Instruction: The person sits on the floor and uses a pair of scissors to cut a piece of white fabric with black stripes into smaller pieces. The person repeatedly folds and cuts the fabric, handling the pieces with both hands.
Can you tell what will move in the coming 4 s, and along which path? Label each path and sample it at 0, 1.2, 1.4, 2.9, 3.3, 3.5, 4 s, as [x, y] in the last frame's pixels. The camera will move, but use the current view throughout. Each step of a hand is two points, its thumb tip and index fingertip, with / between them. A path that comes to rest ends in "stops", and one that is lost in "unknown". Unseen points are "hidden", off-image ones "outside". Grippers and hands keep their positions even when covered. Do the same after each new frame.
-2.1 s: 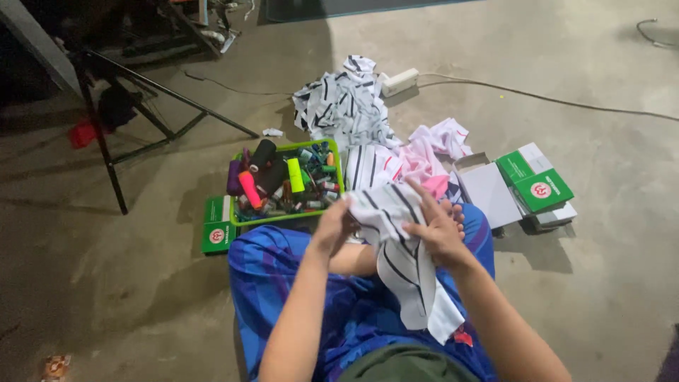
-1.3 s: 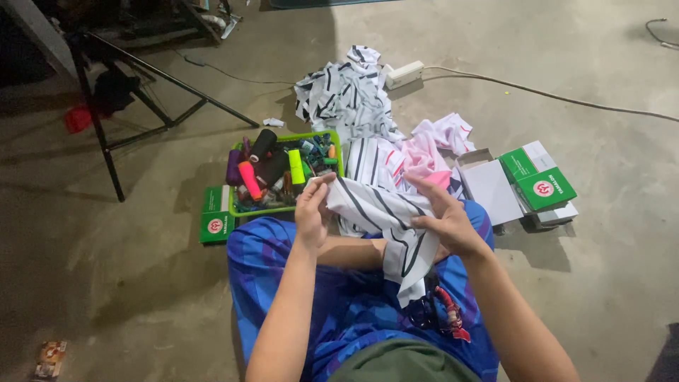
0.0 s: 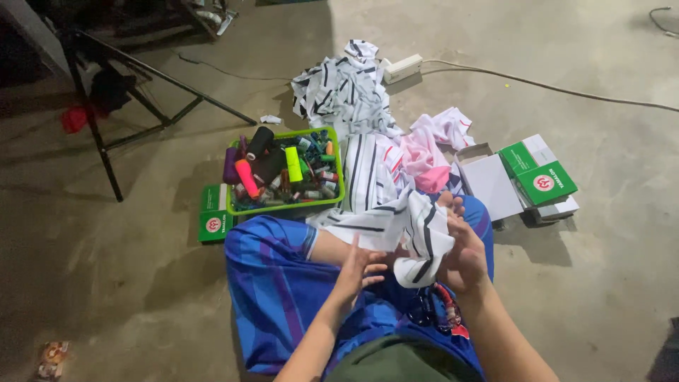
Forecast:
white fabric strip with black stripes: [401, 228] [376, 271] [376, 270] [365, 179] [368, 182] [370, 184] [372, 190]
large black scissors: [426, 302] [426, 302] [426, 302] [426, 302] [426, 302] [426, 302] [426, 266]
left hand: [365, 252]/[358, 235] [367, 326]/[363, 313] [361, 316]/[369, 290] [358, 251]/[369, 242] [361, 256]/[371, 250] [364, 255]/[370, 246] [369, 264]/[376, 253]
right hand: [448, 209]/[431, 204] [405, 331]/[404, 312] [406, 322]/[396, 304] [410, 237]/[405, 229] [431, 246]/[425, 223] [440, 253]/[427, 240] [418, 276]/[431, 261]

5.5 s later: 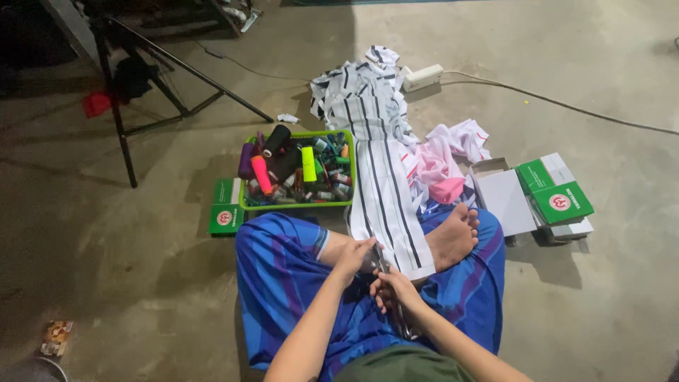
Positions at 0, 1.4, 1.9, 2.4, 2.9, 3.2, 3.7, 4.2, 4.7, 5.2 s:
white fabric strip with black stripes: [382, 189] [379, 178] [379, 179] [383, 182] [418, 85] [401, 173] [404, 200] [388, 214] [416, 248] [414, 244]
large black scissors: [388, 278] [412, 266] [432, 233] [453, 238] [540, 32] [462, 175] [455, 239] [462, 249] [443, 234] [466, 253]
left hand: [376, 239]/[382, 249] [376, 243]/[374, 220] [389, 267]/[398, 236] [370, 264]/[377, 255] [392, 67]/[407, 42] [381, 217]/[384, 201] [404, 271]/[413, 245] [369, 276]/[378, 274] [409, 334]/[431, 334] [389, 314]/[402, 304]
right hand: [378, 273]/[375, 274] [393, 304]/[401, 282] [406, 271]/[415, 257] [427, 262]/[438, 247] [483, 83]/[505, 61] [438, 215]/[452, 196] [434, 254]/[443, 253] [436, 274]/[446, 269] [447, 266]/[444, 268] [453, 275]/[457, 268]

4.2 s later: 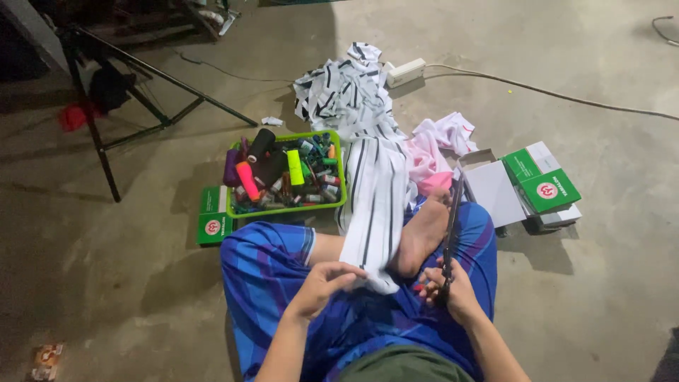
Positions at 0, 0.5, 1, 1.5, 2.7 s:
white fabric strip with black stripes: [375, 212] [403, 245] [403, 240] [394, 236] [404, 287]
large black scissors: [451, 242] [432, 228] [455, 245] [432, 251] [510, 252]
left hand: [358, 276]/[368, 274] [400, 333]/[423, 331] [382, 313]/[395, 301] [386, 339]/[403, 321] outside/[325, 373]
right hand: [427, 269]/[437, 263] [438, 259]/[435, 262] [444, 269]/[447, 261] [428, 287]/[425, 269] [472, 350]/[477, 305]

